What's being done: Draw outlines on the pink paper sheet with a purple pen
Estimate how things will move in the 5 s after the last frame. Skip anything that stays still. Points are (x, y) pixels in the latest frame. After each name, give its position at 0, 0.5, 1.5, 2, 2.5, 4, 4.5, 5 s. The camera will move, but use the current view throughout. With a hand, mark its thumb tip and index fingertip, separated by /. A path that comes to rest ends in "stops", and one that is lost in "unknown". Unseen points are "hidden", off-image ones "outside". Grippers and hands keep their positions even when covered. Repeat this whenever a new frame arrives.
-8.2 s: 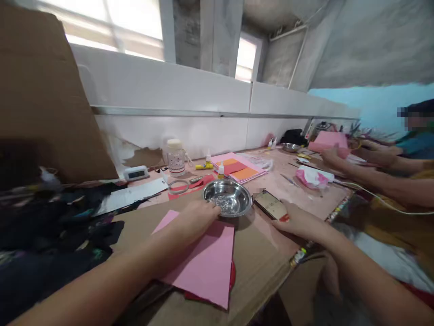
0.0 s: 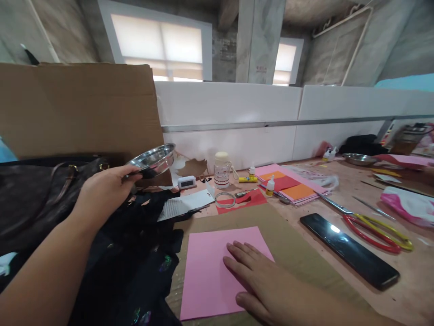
steel bowl: (153, 160) (194, 196) (189, 181) (201, 190) stops
purple pen: hidden hidden (270, 189) (247, 211) (248, 218) stops
small glue bottle with yellow label: (271, 187) (271, 187) (271, 187) (271, 187) (254, 188) (269, 190) stops
left hand: (142, 178)/(137, 173) (190, 208)/(188, 202) (189, 201)/(188, 193) (197, 211)/(196, 204) (199, 213)/(198, 205) (196, 210)/(196, 203) stops
right hand: (241, 304)/(226, 260) (236, 309)/(223, 267) (278, 204)/(281, 199) (257, 217)/(260, 215) (255, 196)/(256, 190) (246, 201)/(246, 194) unknown

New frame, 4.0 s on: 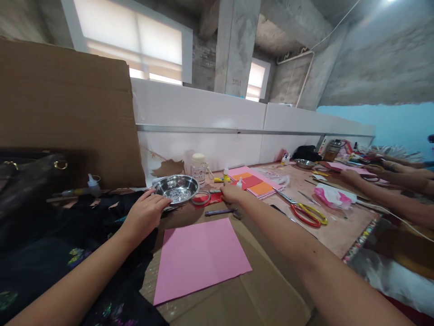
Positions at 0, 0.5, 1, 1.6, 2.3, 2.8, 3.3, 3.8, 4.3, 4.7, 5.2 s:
pink paper sheet: (200, 257) (200, 257) (200, 257) (199, 260) (201, 263) (194, 265) stops
steel bowl: (176, 189) (175, 189) (177, 187) (212, 189) (216, 189) stops
black cloth with sequin patterns: (73, 261) (73, 261) (73, 261) (73, 261) (73, 261) outside outside (3, 300) stops
white paper slip: (166, 203) (166, 203) (166, 203) (166, 203) (166, 203) (166, 203) (166, 203) (171, 201) (168, 202) (172, 200) (175, 199)
left hand: (171, 209)/(172, 201) (171, 207)/(171, 201) (171, 206)/(170, 201) (212, 202)/(213, 193) (198, 225)/(204, 213) (108, 249)/(107, 237) (138, 215)/(138, 206) (165, 204)/(164, 198) (159, 204)/(159, 199) unknown

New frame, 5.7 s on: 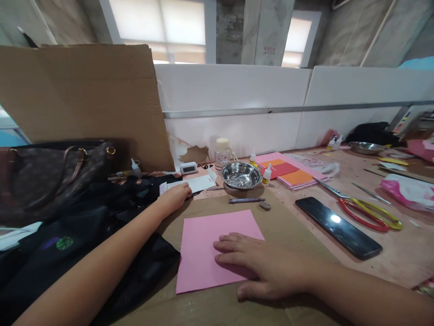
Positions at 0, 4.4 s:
pink paper sheet: (218, 247) (228, 243)
left hand: (195, 198)/(195, 191) (205, 223)/(200, 215)
right hand: (240, 309)/(213, 262) (248, 207)/(236, 205)

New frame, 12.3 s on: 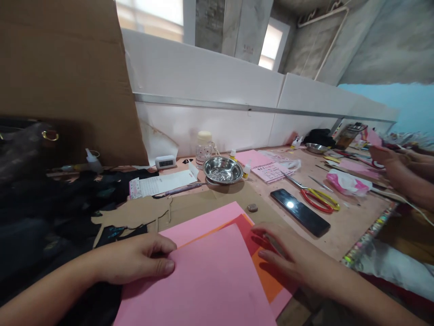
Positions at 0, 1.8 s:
pink paper sheet: (200, 285) (198, 276)
stack of pink, orange and red paper: (258, 254) (267, 279)
brown cardboard cutout template: (136, 216) (130, 229)
left hand: (181, 266)/(163, 277) (130, 209)/(127, 206)
right hand: (257, 245)/(251, 231) (207, 220)/(206, 226)

